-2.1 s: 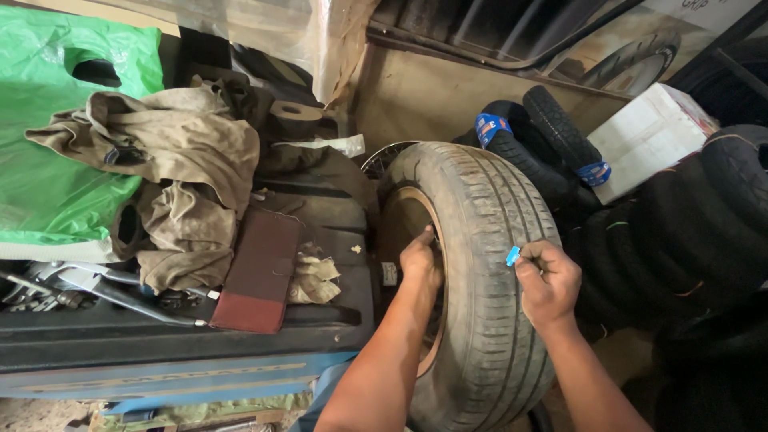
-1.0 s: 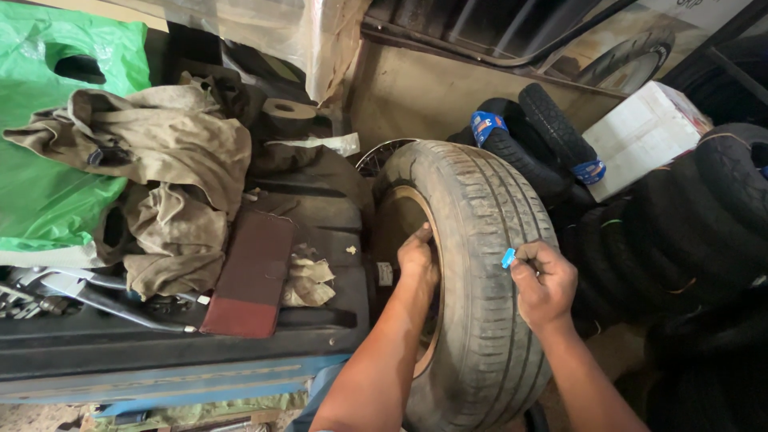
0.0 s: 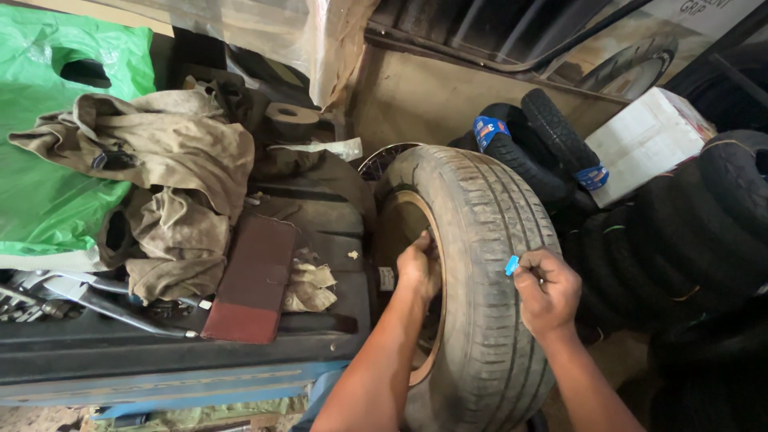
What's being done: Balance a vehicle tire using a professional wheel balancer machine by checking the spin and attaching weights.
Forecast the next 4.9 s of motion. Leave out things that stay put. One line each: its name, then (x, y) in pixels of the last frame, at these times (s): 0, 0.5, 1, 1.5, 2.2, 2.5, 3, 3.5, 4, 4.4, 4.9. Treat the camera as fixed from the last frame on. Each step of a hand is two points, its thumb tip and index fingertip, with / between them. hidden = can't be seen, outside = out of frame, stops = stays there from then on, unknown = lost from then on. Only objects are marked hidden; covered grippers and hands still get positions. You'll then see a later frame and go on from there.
car wheel with dusty tire and rusty rim: (466, 286) (472, 287) (470, 293) (476, 299) stops
small adhesive wheel weight: (511, 265) (519, 272) (519, 275) (478, 342) (515, 370) (512, 371) (496, 349) (465, 360) (482, 349) (483, 353) (485, 357)
left hand: (427, 233)/(437, 229) (430, 238)/(449, 242) (418, 217)/(445, 219) (408, 251)/(414, 260) (497, 378)/(490, 354) (510, 379)/(511, 373) (495, 346)/(494, 349) (467, 332)/(479, 329) (465, 330)/(474, 311) (480, 354)/(476, 315) (493, 372)/(497, 352)
right hand: (518, 269)/(519, 270) (527, 276)/(528, 278) (526, 277)/(526, 278) (488, 351)/(486, 339) (522, 380)/(510, 328) (523, 384)/(510, 314) (506, 352)/(498, 331) (493, 344)/(479, 330) (492, 372)/(499, 348) (500, 370)/(505, 353) (497, 362)/(487, 356)

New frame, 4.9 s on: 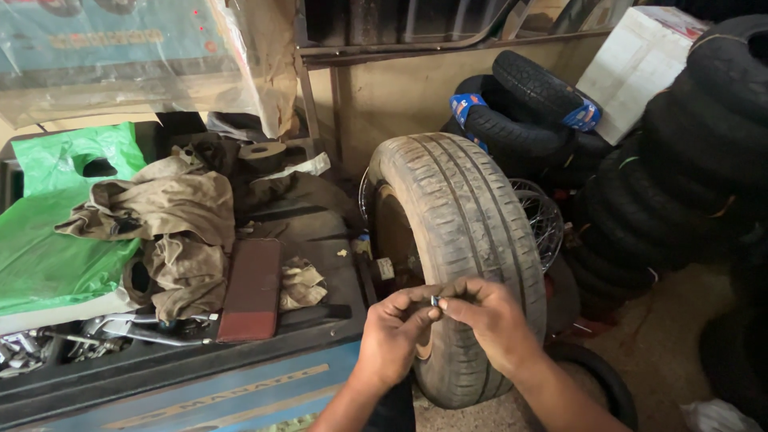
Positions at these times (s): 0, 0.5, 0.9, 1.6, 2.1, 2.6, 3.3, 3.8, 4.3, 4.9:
car wheel with dusty tire and rusty rim: (455, 262) (455, 262) (455, 262) (455, 262) (455, 262) (455, 262) (455, 262) (448, 251) (433, 252) (432, 251)
small adhesive wheel weight: (434, 301) (433, 303) (432, 305) (434, 306) (432, 300) (409, 284) hidden hidden hidden hidden
blue adhesive backing strip: hidden hidden hidden hidden hidden (453, 303) (574, 266) hidden hidden hidden
left hand: (438, 312)/(443, 295) (430, 306)/(437, 300) (427, 303)/(436, 300) (432, 314)/(434, 303) (434, 310)/(436, 295) (411, 290)/(415, 282) (411, 243)/(418, 243) (415, 233)/(423, 229) stops
right hand: (447, 303)/(440, 301) (439, 310)/(438, 307) (441, 310)/(438, 302) (438, 306)/(436, 308) (442, 303)/(435, 307) (465, 306)/(457, 301) (583, 270)/(584, 261) (498, 199)/(497, 188) (445, 207)/(443, 199) (447, 206)/(445, 199)

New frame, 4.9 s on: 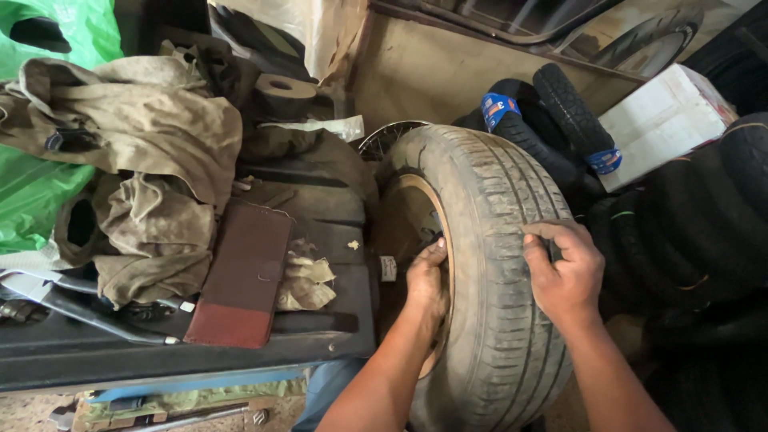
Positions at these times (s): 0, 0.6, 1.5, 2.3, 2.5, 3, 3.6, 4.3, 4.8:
car wheel with dusty tire and rusty rim: (473, 274) (474, 274) (476, 274) (488, 282) (490, 276) (487, 275) (495, 282) (499, 287) (550, 331)
left hand: (443, 240)/(453, 241) (444, 243)/(458, 238) (448, 238)/(456, 230) (446, 235)/(457, 240) (448, 237)/(456, 249) (444, 239)/(454, 225) (440, 238)/(445, 248) (436, 242)/(441, 246) (430, 270)/(420, 257)

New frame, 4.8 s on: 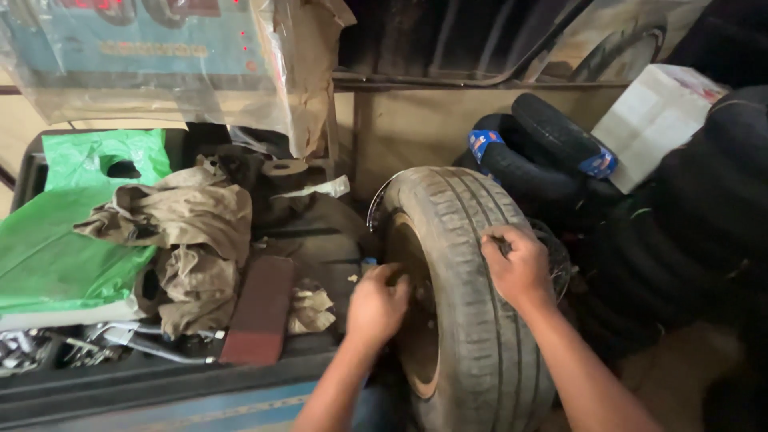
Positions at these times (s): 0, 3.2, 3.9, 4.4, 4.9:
car wheel with dusty tire and rusty rim: (466, 300) (395, 295) stops
ribbed wheel balancer safety hood: (444, 38) hidden hidden (640, 267) (647, 263)
left hand: (406, 279)/(398, 271) (370, 325)/(363, 309) (369, 309)/(357, 298) (367, 306)/(355, 297) (369, 315)/(355, 298)

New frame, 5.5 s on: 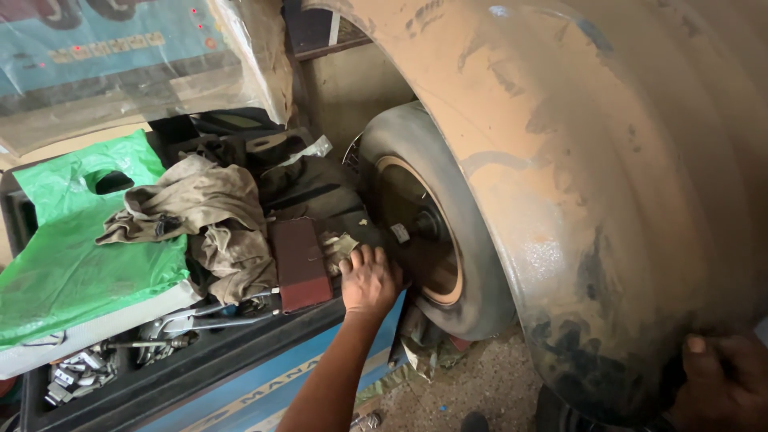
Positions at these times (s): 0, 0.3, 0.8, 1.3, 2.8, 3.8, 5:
right hand: (695, 354)/(694, 363) (689, 336)/(691, 356) (679, 329)/(682, 354) (682, 331)/(687, 355) (684, 347)/(683, 360) (689, 346)/(688, 361) (682, 334)/(678, 353)

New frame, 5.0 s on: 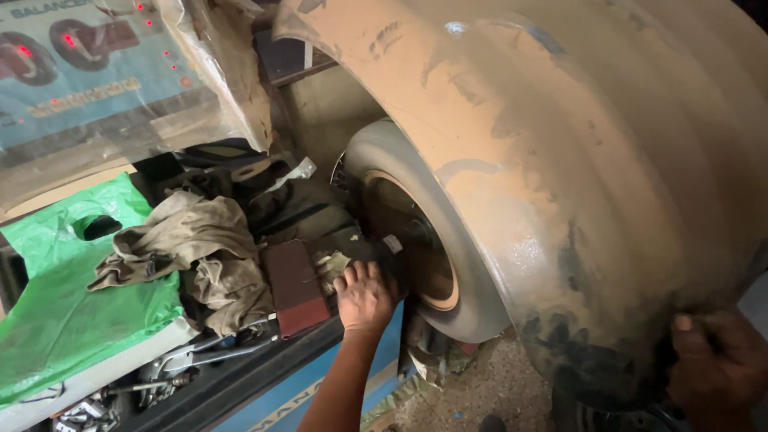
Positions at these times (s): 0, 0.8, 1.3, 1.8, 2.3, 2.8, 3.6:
right hand: (683, 321)/(681, 341) (685, 317)/(688, 345) (687, 328)/(695, 350) (690, 325)/(698, 351) (687, 326)/(696, 346) (690, 328)/(696, 349) (695, 330)/(700, 354)

